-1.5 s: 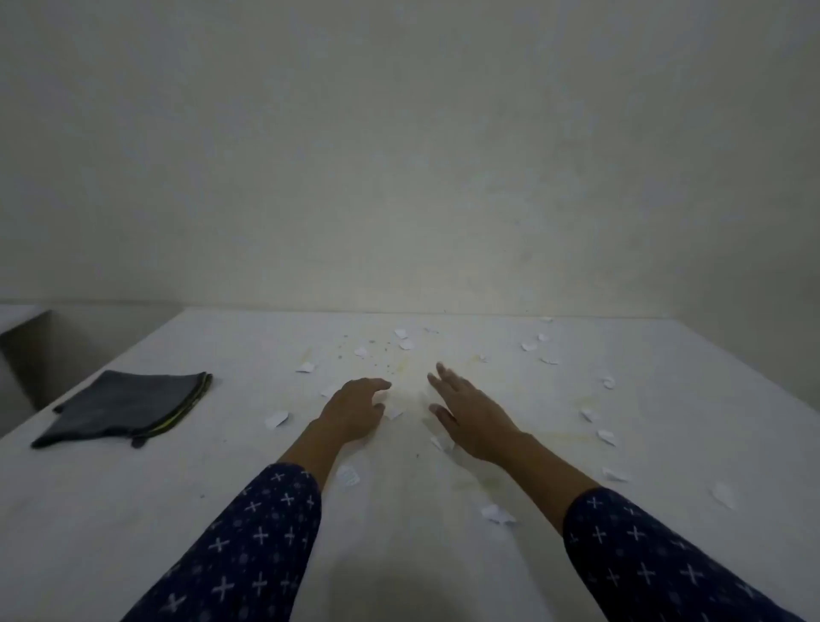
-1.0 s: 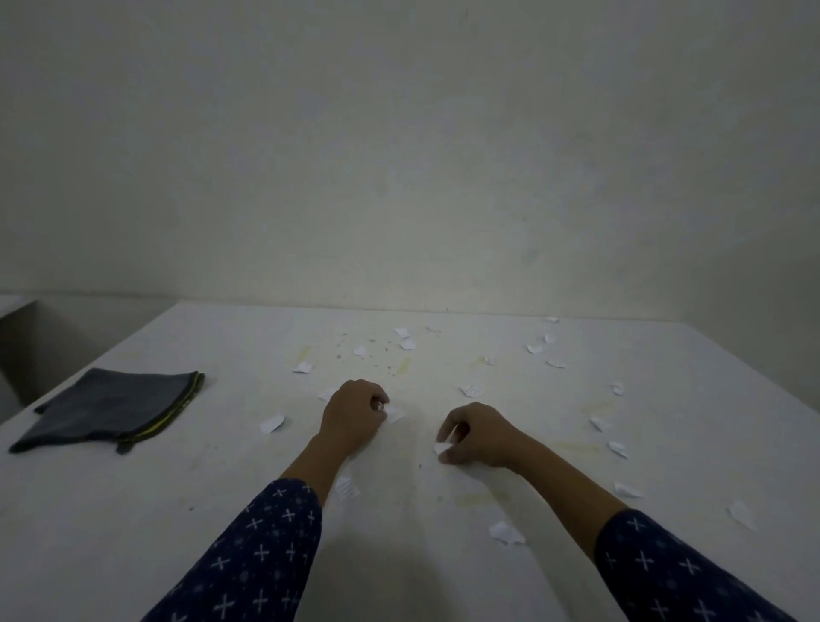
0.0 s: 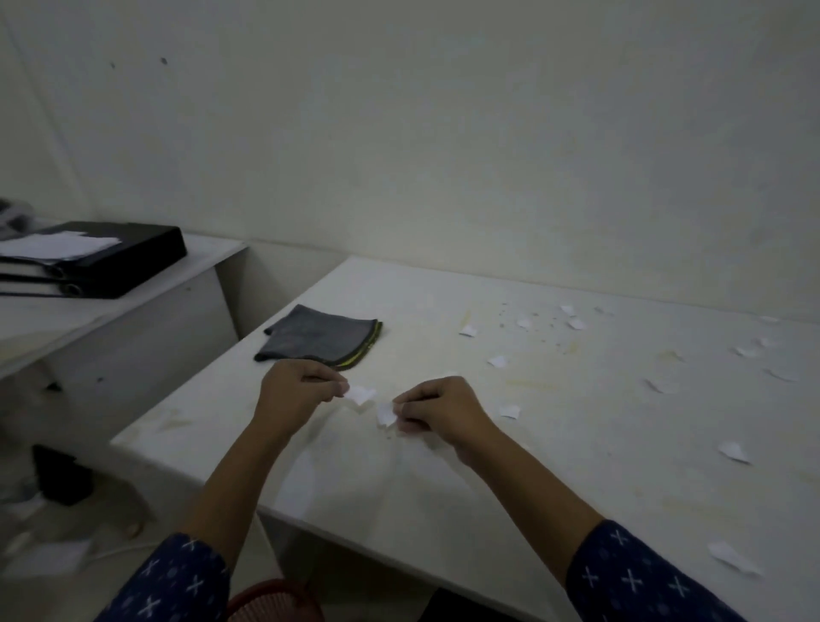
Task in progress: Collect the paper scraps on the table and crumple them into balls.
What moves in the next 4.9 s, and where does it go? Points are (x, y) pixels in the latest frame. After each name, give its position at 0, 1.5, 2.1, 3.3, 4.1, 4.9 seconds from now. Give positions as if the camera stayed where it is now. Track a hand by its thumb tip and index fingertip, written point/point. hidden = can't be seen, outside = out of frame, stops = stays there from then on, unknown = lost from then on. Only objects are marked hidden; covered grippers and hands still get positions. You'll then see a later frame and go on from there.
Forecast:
white paper scrap: (360, 395) (322, 420) (322, 420) (322, 420) (322, 420) hidden
white paper scrap: (387, 414) (336, 441) (336, 441) (336, 441) hidden hidden
white paper scrap: hidden (448, 370) (338, 394) (335, 419) hidden hidden
white paper scrap: (510, 412) (517, 407) (392, 411) hidden hidden hidden
white paper scrap: (497, 362) (497, 362) (497, 362) (497, 362) (462, 376) (326, 425)
white paper scrap: (529, 457) (529, 457) hidden (531, 452) (499, 421) (342, 437)
left hand: (343, 386)/(344, 384) (438, 364)/(444, 371) (327, 390)/(335, 380) (493, 379)/(489, 350) (467, 368)/(465, 368) (324, 426)/(324, 426)
right hand: (394, 414)/(392, 412) (509, 415)/(519, 410) (405, 411)/(400, 403) (527, 465)/(516, 444) (504, 404)/(490, 409) (351, 426)/(354, 425)

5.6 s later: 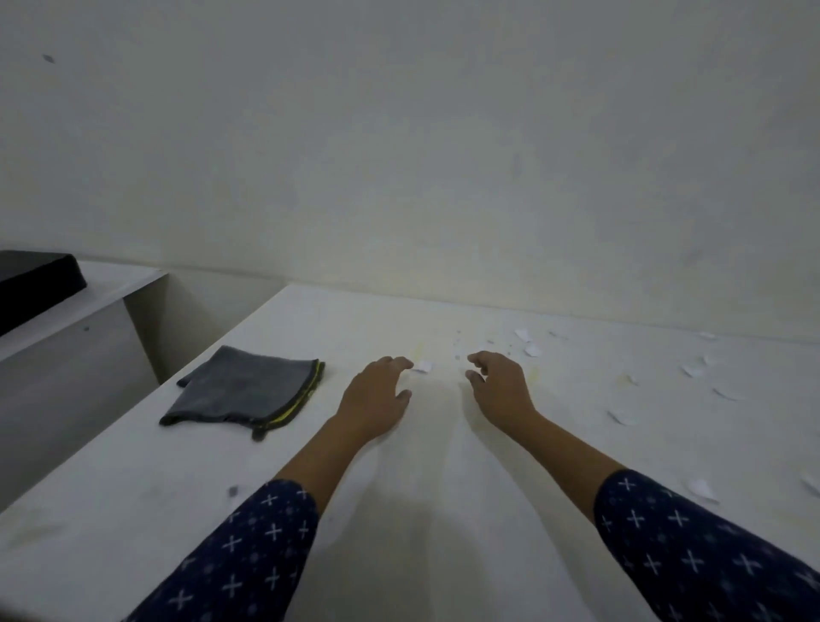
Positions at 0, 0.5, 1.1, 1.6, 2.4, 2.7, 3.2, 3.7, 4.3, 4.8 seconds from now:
white paper scrap: (422, 367) (423, 364) (383, 393) (259, 494) hidden hidden hidden hidden hidden hidden
white paper scrap: (478, 352) (478, 349) (447, 379) (309, 489) hidden hidden hidden hidden hidden hidden
white paper scrap: outside outside outside outside outside outside (716, 583) (621, 497) (371, 493) (259, 511)
white paper scrap: (702, 490) (702, 490) (702, 490) (702, 490) (702, 490) (702, 490) (697, 486) (674, 481) (423, 487) (282, 516)
left hand: (407, 386)/(411, 361) (420, 360)/(420, 365) (377, 384)/(381, 383) (254, 475)/(260, 468) (426, 497)/(429, 466) (665, 569)/(652, 523) (729, 584)/(735, 586) (613, 494)/(629, 498) (358, 500)/(376, 485) (237, 506)/(257, 492)
right hand: (472, 370)/(472, 358) (480, 350)/(476, 345) (449, 375)/(446, 360) (315, 483)/(306, 458) (479, 508)/(469, 489) (698, 516)/(671, 484) (740, 493)/(721, 472) (683, 482)/(694, 485) (423, 493)/(419, 500) (287, 516)/(289, 512)

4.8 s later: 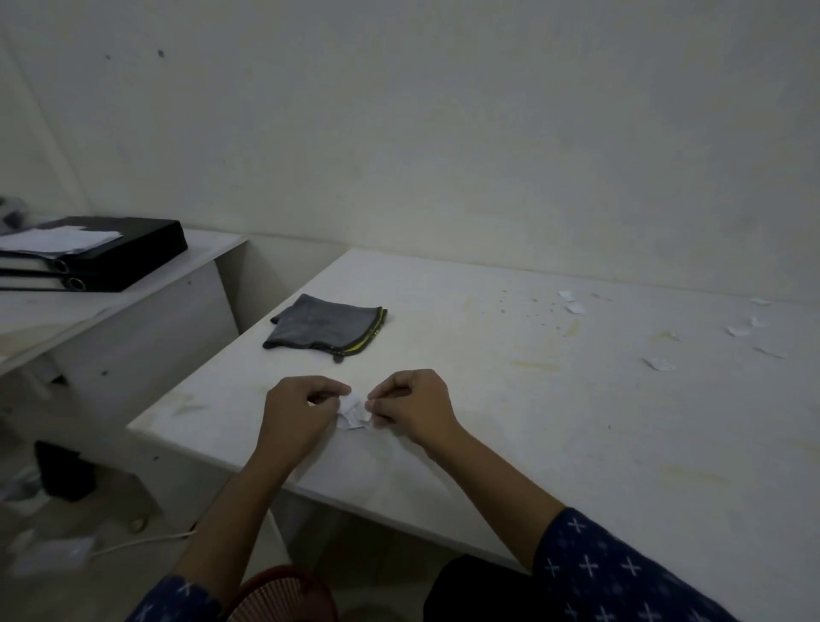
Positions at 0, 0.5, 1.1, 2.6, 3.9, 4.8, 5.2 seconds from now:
white paper scrap: (660, 364) (660, 364) hidden (585, 359) hidden hidden hidden
white paper scrap: (673, 335) (673, 335) hidden (608, 344) hidden hidden hidden
left hand: (333, 396)/(347, 388) (466, 384)/(465, 353) (663, 356)/(662, 335) (571, 366)/(582, 357) (452, 368)/(455, 338) (568, 294)/(565, 286) (558, 296)/(562, 293)
right hand: (370, 405)/(371, 403) (487, 382)/(487, 349) (697, 349)/(694, 329) (608, 342)/(602, 344) (483, 354)/(486, 331) (567, 313)/(580, 311) (590, 309)/(592, 307)

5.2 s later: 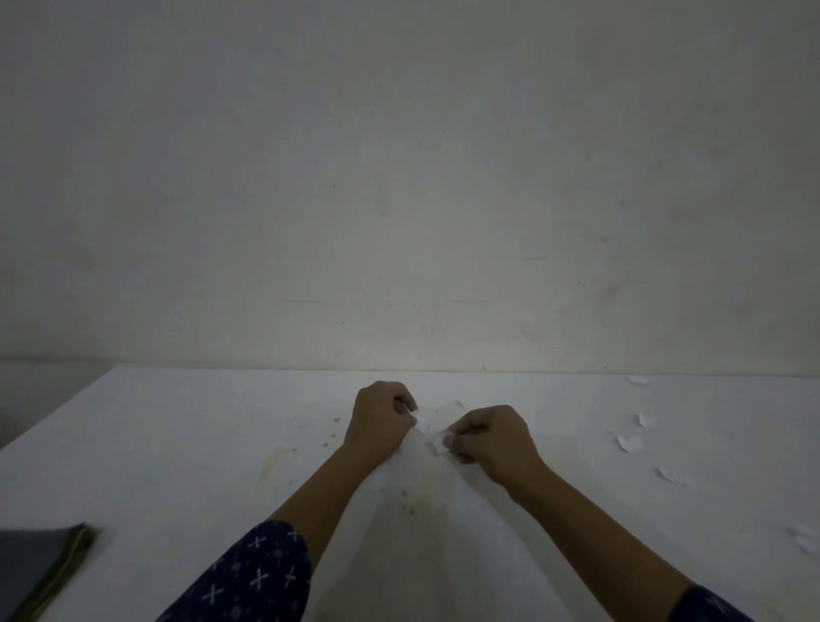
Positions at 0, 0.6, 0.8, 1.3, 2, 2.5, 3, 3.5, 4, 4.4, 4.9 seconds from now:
white paper scrap: (415, 417) (281, 612) outside hidden hidden hidden hidden hidden hidden hidden hidden
white paper scrap: (439, 442) (321, 586) outside outside hidden hidden hidden hidden hidden hidden hidden
left hand: (405, 421)/(411, 416) (242, 614)/(261, 597) outside outside outside outside outside outside outside outside outside
right hand: (447, 445)/(447, 445) (329, 594)/(332, 587) outside outside outside outside outside outside outside outside outside

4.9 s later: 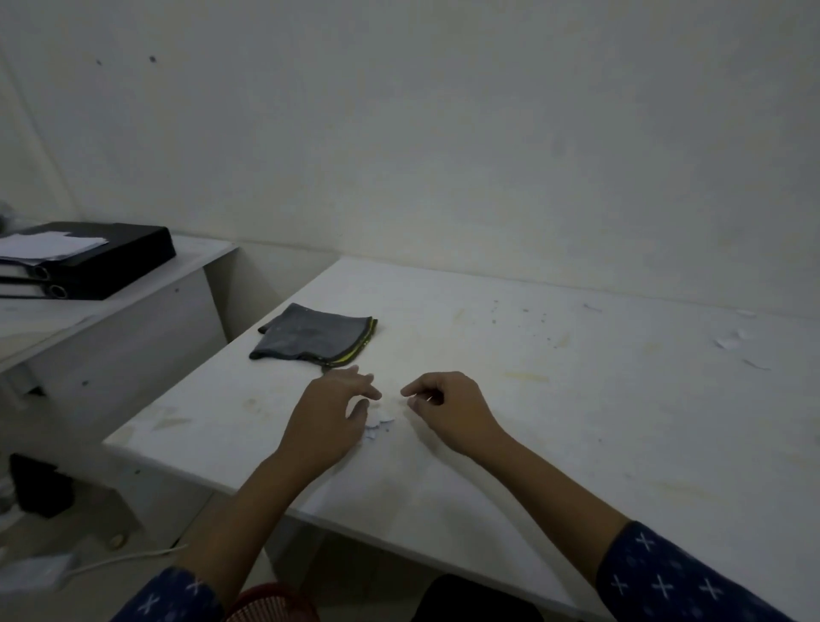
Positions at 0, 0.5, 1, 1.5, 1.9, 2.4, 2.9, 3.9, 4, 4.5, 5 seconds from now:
white paper scrap: outside outside outside outside outside (814, 443) (598, 404) hidden hidden hidden hidden
white paper scrap: outside outside outside outside outside outside (637, 418) (385, 410) hidden hidden hidden
left hand: (366, 400)/(380, 392) (660, 447)/(665, 402) outside outside outside (802, 438)/outside (579, 409)/(588, 398) (346, 395)/(352, 390) (372, 390)/(374, 382) (611, 407)/(614, 366) (768, 392)/(769, 367)
right hand: (414, 397)/(402, 395) (687, 461)/(705, 417) outside outside outside outside (627, 429)/(618, 408) (390, 399)/(387, 401) (414, 386)/(410, 387) (625, 410)/(647, 371) outside

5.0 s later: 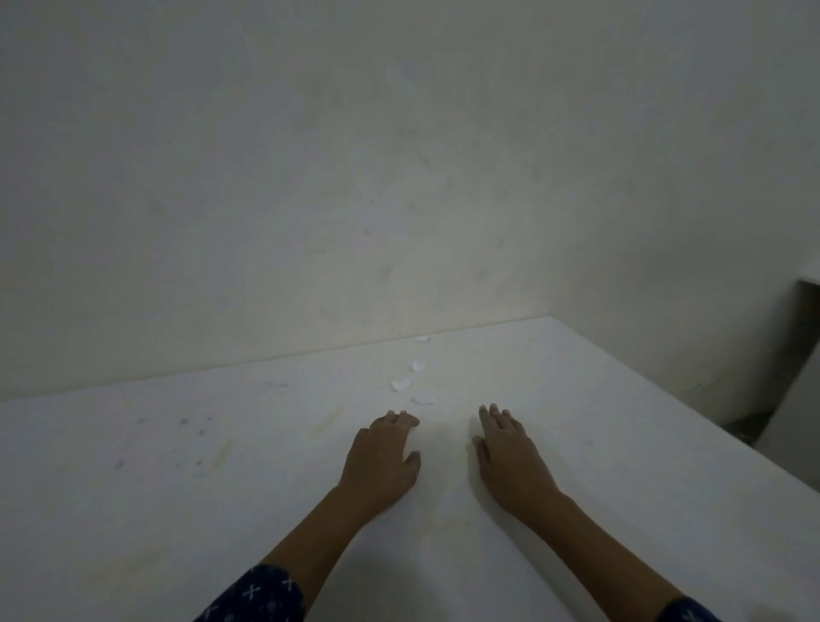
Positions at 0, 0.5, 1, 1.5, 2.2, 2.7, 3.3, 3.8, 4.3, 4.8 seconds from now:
white paper scrap: (423, 400) (423, 400) (430, 408) (317, 467) outside hidden hidden hidden hidden hidden
white paper scrap: (487, 419) (486, 419) (503, 403) (346, 505) outside outside hidden hidden hidden hidden
white paper scrap: (274, 385) (274, 385) (274, 385) (274, 385) (274, 385) (274, 385) (274, 385) (274, 382) (274, 379) (262, 408)
white paper scrap: (400, 383) (400, 383) (400, 383) (400, 383) (400, 383) (400, 383) (400, 383) (393, 381) (387, 378) (329, 406)
left hand: (417, 444)/(418, 411) (423, 394)/(425, 382) (427, 414)/(434, 413) (311, 470)/(309, 484) outside outside (186, 532)/(179, 483) (295, 397)/(286, 377) (270, 375)/(277, 375) (261, 403)/(263, 404)
right hand: (478, 429)/(484, 395) (488, 411)/(482, 417) (504, 400)/(503, 402) (343, 506)/(339, 519) outside outside (220, 519)/(248, 458) (383, 384)/(389, 365) (399, 375)/(387, 368) (342, 402)/(337, 408)

